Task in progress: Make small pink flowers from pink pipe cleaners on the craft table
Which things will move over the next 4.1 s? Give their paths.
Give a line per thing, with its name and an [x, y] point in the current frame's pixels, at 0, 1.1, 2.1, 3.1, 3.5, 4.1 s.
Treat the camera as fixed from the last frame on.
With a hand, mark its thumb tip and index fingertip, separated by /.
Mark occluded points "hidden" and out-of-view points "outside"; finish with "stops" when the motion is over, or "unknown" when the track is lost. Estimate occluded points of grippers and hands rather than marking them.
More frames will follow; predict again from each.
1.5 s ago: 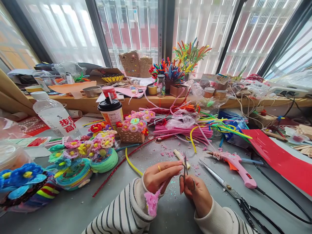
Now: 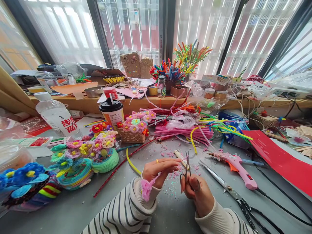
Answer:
pink pipe cleaner flower: [147, 188] [146, 187] [137, 172] [138, 167] [137, 166] [139, 163]
left hand: [174, 169]/[181, 166] [173, 168]/[180, 166] [168, 159]/[174, 157] [170, 158]/[175, 158] [168, 156]/[171, 157] [170, 156]/[172, 158]
right hand: [192, 177]/[182, 192] [195, 175]/[182, 190] [196, 182]/[183, 192] [196, 181]/[184, 196] [193, 183]/[185, 198] [199, 173]/[189, 198]

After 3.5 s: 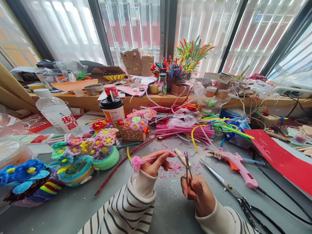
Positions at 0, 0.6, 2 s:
pink pipe cleaner flower: [137, 163] [140, 160] [166, 135]
left hand: [169, 154]/[172, 155] [170, 154]/[173, 156] [175, 159]/[172, 154]
right hand: [194, 181]/[186, 196] [200, 172]/[190, 195] [184, 178]/[179, 193]

